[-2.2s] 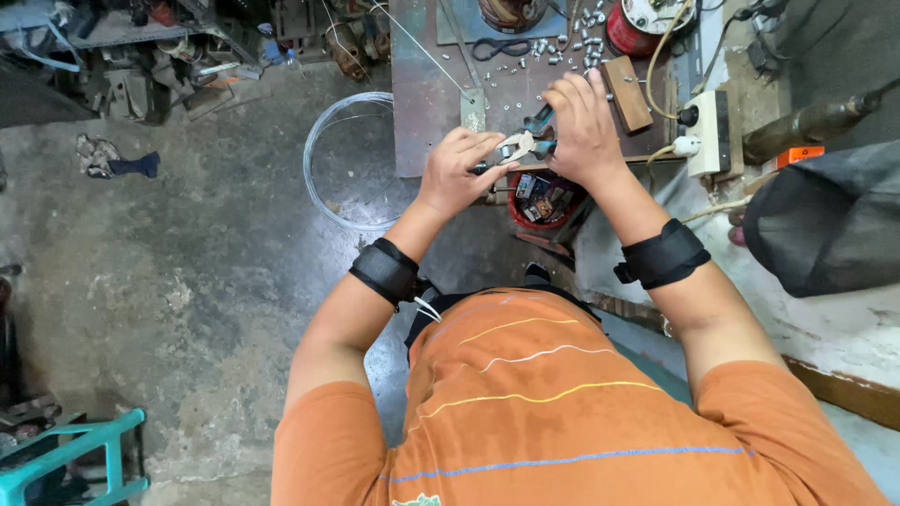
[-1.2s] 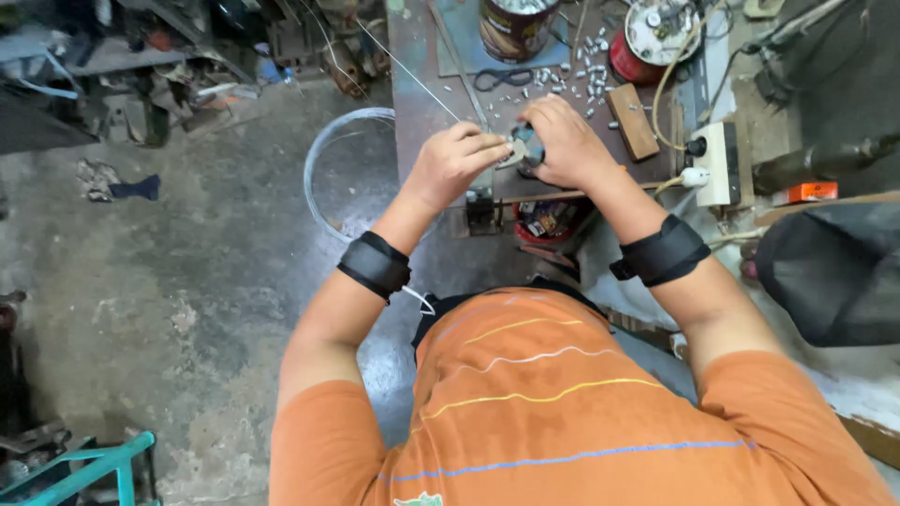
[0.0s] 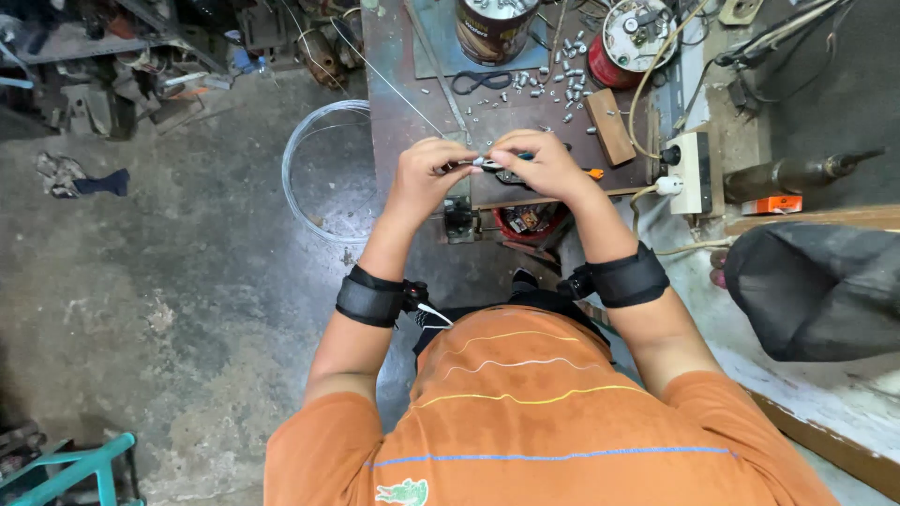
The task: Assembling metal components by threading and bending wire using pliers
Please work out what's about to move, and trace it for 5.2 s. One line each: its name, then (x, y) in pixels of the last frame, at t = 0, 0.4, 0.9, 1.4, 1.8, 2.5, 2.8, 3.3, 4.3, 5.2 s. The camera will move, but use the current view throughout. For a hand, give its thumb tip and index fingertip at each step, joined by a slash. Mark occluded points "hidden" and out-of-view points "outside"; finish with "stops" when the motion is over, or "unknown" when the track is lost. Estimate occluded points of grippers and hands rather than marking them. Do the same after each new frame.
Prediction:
length of thin wire: (399, 93) (399, 93) (405, 84) (441, 137) (447, 198) (448, 214) (448, 214) (449, 215) (439, 219) (452, 210)
metal winding jig crank: (487, 229) (487, 229) (487, 229) (487, 229) (489, 206) (491, 195) (484, 200) (487, 203) (485, 208) (487, 198)
left hand: (474, 169)/(472, 151) (486, 187)/(483, 170) (454, 133)/(458, 131) (435, 147)/(427, 144) (447, 201)/(444, 213) (451, 210)/(456, 211) (449, 208)/(455, 206) (450, 210)/(455, 208) (438, 211)/(440, 220) (455, 204)/(459, 199)
right hand: (497, 157)/(493, 154) (494, 177)/(495, 170) (552, 5)/(561, 3) (530, 107)/(538, 89) (499, 202)/(502, 194) (496, 172)/(499, 169) (495, 168)/(497, 163) (495, 168)/(497, 162) (494, 176)/(496, 171) (496, 163)/(498, 159)

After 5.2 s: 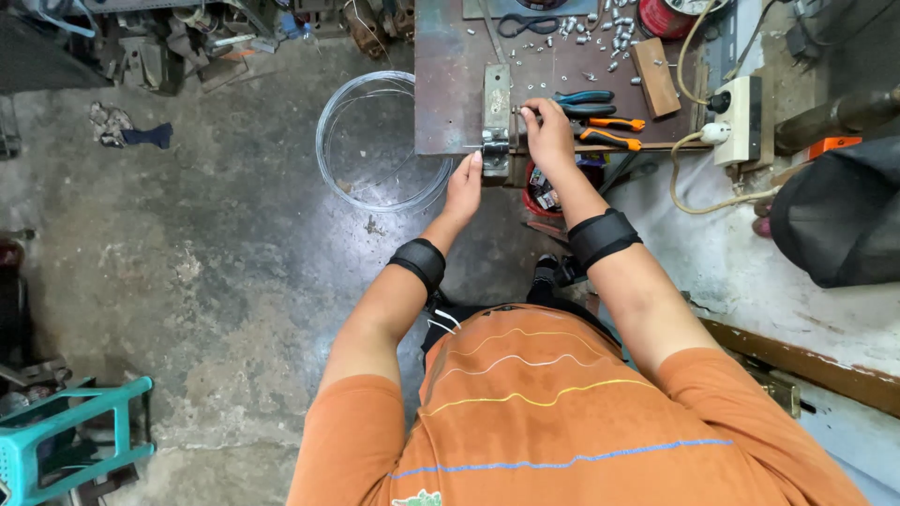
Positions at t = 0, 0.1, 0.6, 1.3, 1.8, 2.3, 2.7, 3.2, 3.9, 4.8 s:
metal winding jig crank: (516, 117) (516, 117) (513, 140) (519, 118) (514, 173) (509, 186) (515, 118) (513, 182) (508, 156) (515, 125)
right hand: (523, 111)/(526, 107) (524, 108)/(526, 105) (518, 137)/(522, 128) (531, 129)/(527, 111) (531, 191)/(527, 179) (524, 210)/(522, 191) (527, 112)/(526, 104) (521, 197)/(522, 190) (529, 160)/(523, 154) (532, 124)/(538, 124)

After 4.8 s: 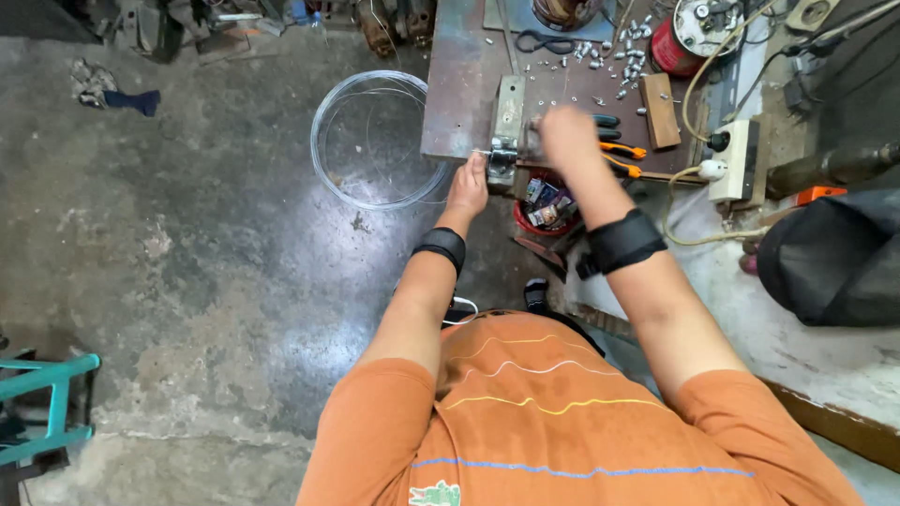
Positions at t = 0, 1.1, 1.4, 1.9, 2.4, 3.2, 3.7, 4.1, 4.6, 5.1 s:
metal winding jig crank: (530, 132) (532, 115) (517, 192) (519, 170) (527, 125) (531, 122) (528, 163) (524, 144) (532, 126) (520, 190)
right hand: (545, 134)/(551, 134) (540, 122)/(544, 102) (530, 220)/(527, 205) (526, 193)/(530, 179) (535, 121)/(541, 118) (546, 130)/(534, 108) (544, 180)/(537, 166) (535, 168)/(526, 126) (548, 137)/(546, 120) (537, 207)/(533, 195)

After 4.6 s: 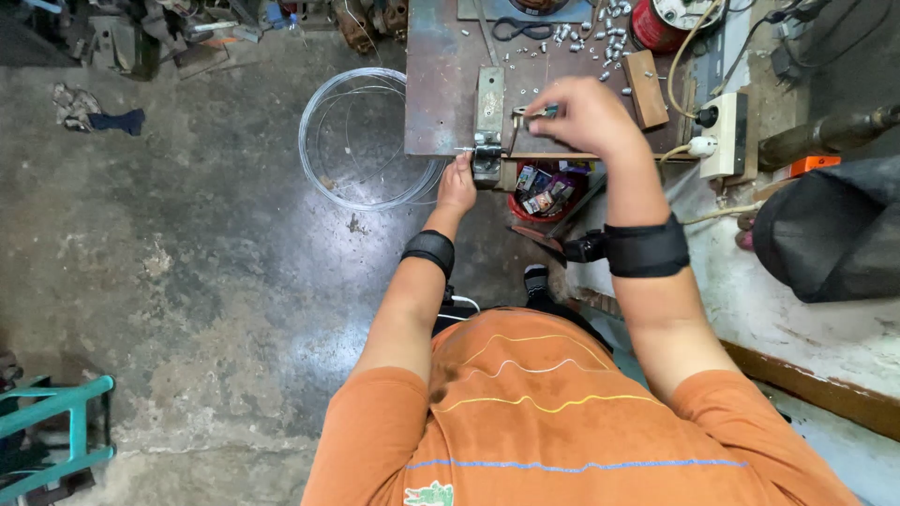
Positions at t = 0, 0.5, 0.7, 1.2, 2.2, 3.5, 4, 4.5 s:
metal winding jig crank: (516, 119) (509, 185) (516, 120) (515, 160) (505, 187) (513, 165) (509, 156) (516, 146)
left hand: (462, 155)/(470, 152) (460, 152)/(470, 151) (461, 153)/(470, 151) (461, 155)/(471, 154) (462, 155)/(463, 145) (466, 152)/(469, 146) (467, 149)/(462, 139) (477, 144)/(477, 152)
right hand: (532, 130)/(530, 113) (526, 201)/(522, 189) (535, 121)/(532, 110) (533, 173)/(525, 161) (519, 206)/(514, 196) (534, 179)/(528, 168) (522, 161)/(518, 153) (522, 150)/(522, 144)

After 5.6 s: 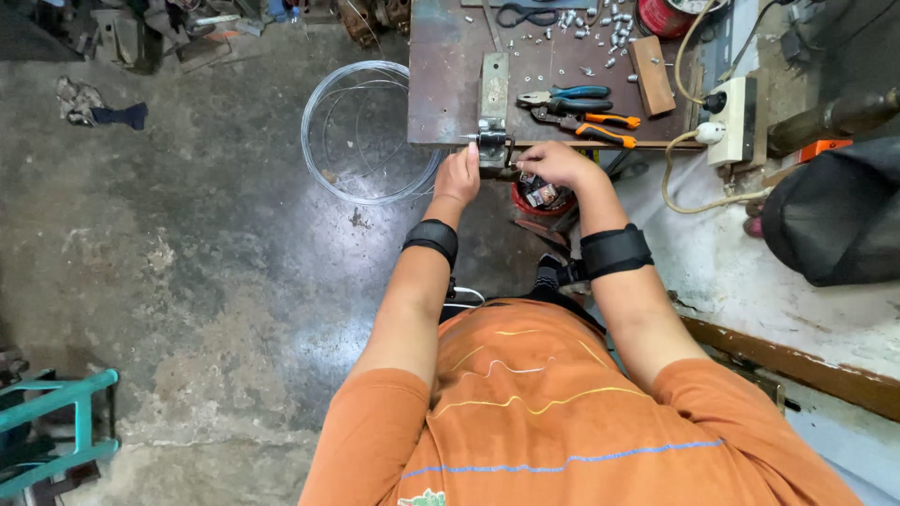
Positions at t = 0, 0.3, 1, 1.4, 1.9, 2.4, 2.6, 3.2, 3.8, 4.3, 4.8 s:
metal winding jig crank: (509, 160) (508, 171) (517, 159) (519, 131) (520, 100) (508, 121) (512, 130) (510, 159) (511, 182) (518, 146) (512, 108)
left hand: (474, 145)/(475, 158) (472, 145)/(472, 161) (471, 146)/(471, 164) (470, 146)/(472, 162) (470, 147)/(469, 167) (468, 150)/(470, 161) (471, 151)/(470, 144) (507, 171)/(465, 137) (503, 169)/(463, 136) (502, 169)/(461, 134) (496, 162)/(466, 135)
right hand: (519, 167)/(520, 165) (519, 179)/(518, 184) (532, 168)/(528, 172) (539, 132)/(532, 129) (534, 94)/(536, 85) (517, 116)/(524, 114) (517, 127)/(525, 125) (515, 161)/(525, 160) (528, 200)/(524, 190) (540, 156)/(534, 147) (531, 109)/(519, 99)

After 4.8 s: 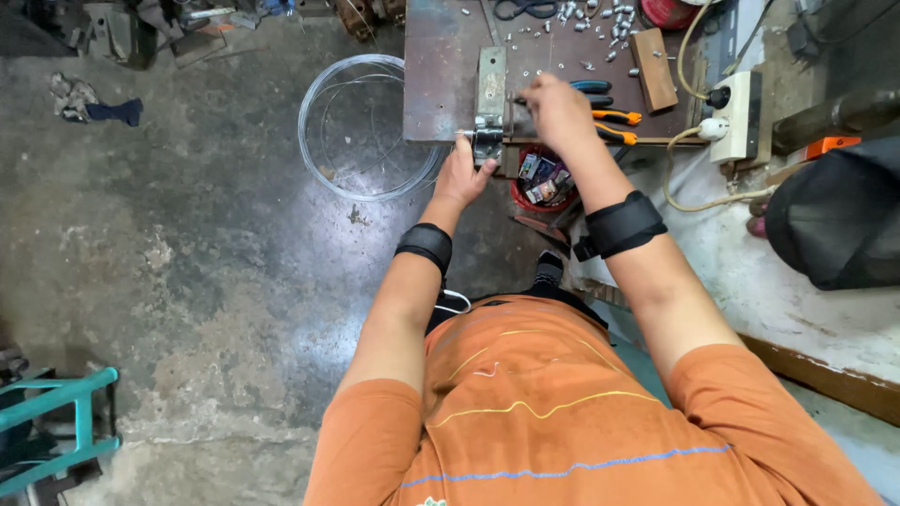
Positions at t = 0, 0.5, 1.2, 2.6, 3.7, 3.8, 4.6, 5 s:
length of thin wire: (465, 134) (467, 132) (476, 134) (527, 95) (525, 99) (523, 99) (521, 107) (522, 116)
metal winding jig crank: (513, 103) (511, 131) (527, 101) (519, 172) stops
left hand: (498, 158)/(467, 131) (468, 141)/(469, 138) (477, 128)/(471, 150) (516, 102)/(519, 96) (523, 104)/(513, 104) (523, 104)/(513, 104) (519, 113)/(511, 115) (525, 122)/(518, 123)
right hand: (533, 104)/(521, 93) (527, 142)/(517, 129) (538, 103)/(536, 94) (577, 155)/(585, 133) (584, 136)/(580, 151) (582, 137)/(580, 151) (580, 140)/(574, 157) (560, 165)/(555, 139)

